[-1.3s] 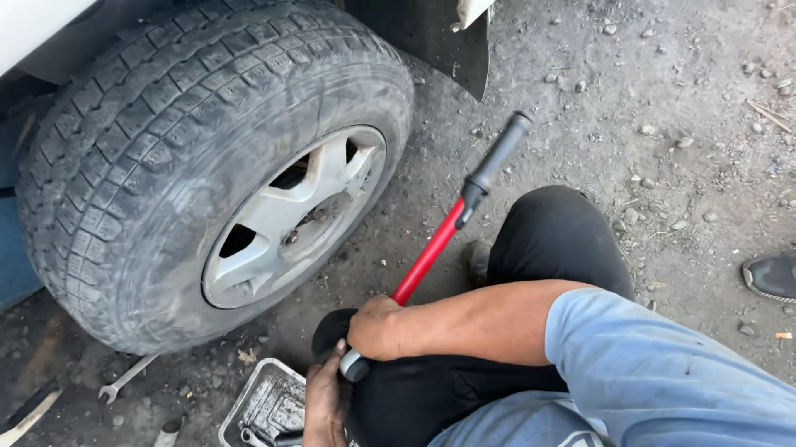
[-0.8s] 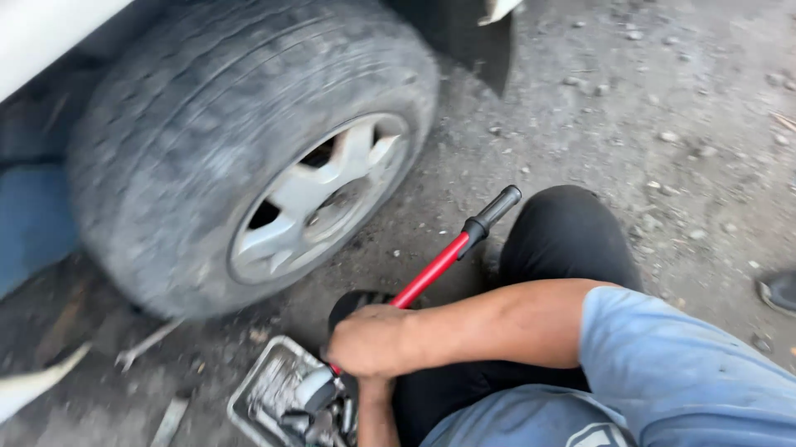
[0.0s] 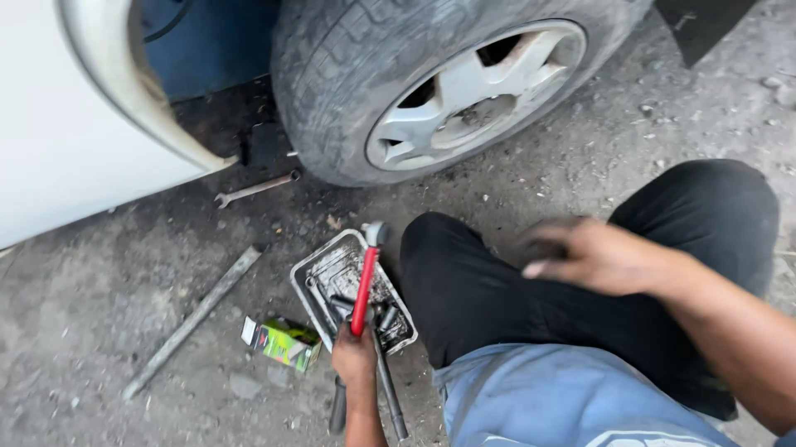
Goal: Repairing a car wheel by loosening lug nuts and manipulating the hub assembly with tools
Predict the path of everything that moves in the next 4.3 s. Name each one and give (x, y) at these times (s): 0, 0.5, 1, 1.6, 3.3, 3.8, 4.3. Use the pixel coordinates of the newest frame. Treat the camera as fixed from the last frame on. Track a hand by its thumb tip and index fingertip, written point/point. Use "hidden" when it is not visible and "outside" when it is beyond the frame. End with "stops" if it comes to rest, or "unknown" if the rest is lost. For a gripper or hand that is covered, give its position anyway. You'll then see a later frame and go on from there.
red torque wrench with black grip: (357, 320) (358, 288) (358, 288) (358, 288) (358, 288) hidden hidden
right hand: (531, 273)/(516, 243) (483, 65)/outside (639, 125)/(676, 42) outside unknown

